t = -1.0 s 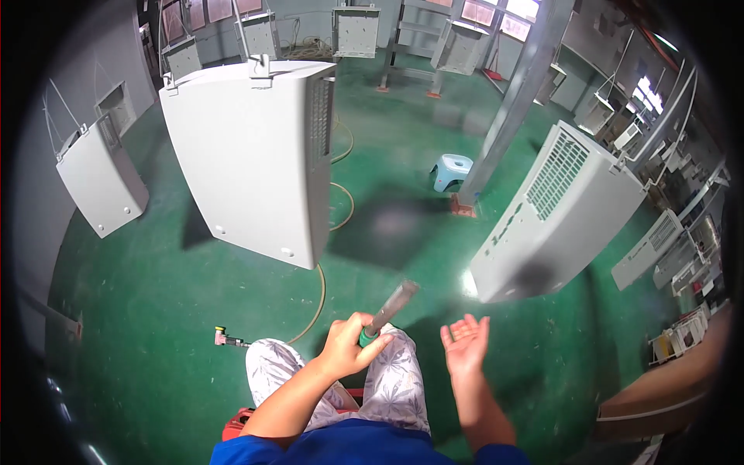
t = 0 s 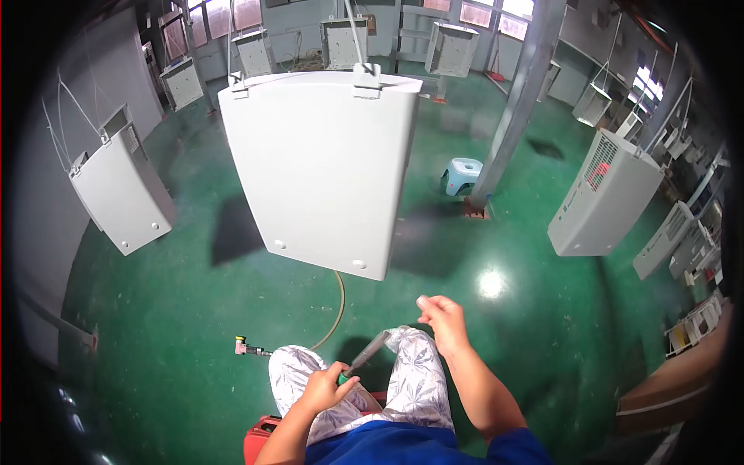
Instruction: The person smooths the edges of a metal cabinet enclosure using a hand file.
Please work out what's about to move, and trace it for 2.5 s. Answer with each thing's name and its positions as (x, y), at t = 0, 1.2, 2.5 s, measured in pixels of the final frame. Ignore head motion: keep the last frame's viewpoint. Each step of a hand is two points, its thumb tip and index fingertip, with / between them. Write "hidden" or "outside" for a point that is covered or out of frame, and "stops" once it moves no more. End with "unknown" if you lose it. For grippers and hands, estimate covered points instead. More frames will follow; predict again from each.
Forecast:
metal hand file with green handle: (364, 356) (383, 190) (378, 195)
left hand: (356, 380)/(345, 371) (381, 246)/(369, 200) (377, 263)/(365, 209)
right hand: (425, 298)/(422, 305) (441, 137)/(426, 133) (383, 198)/(405, 190)

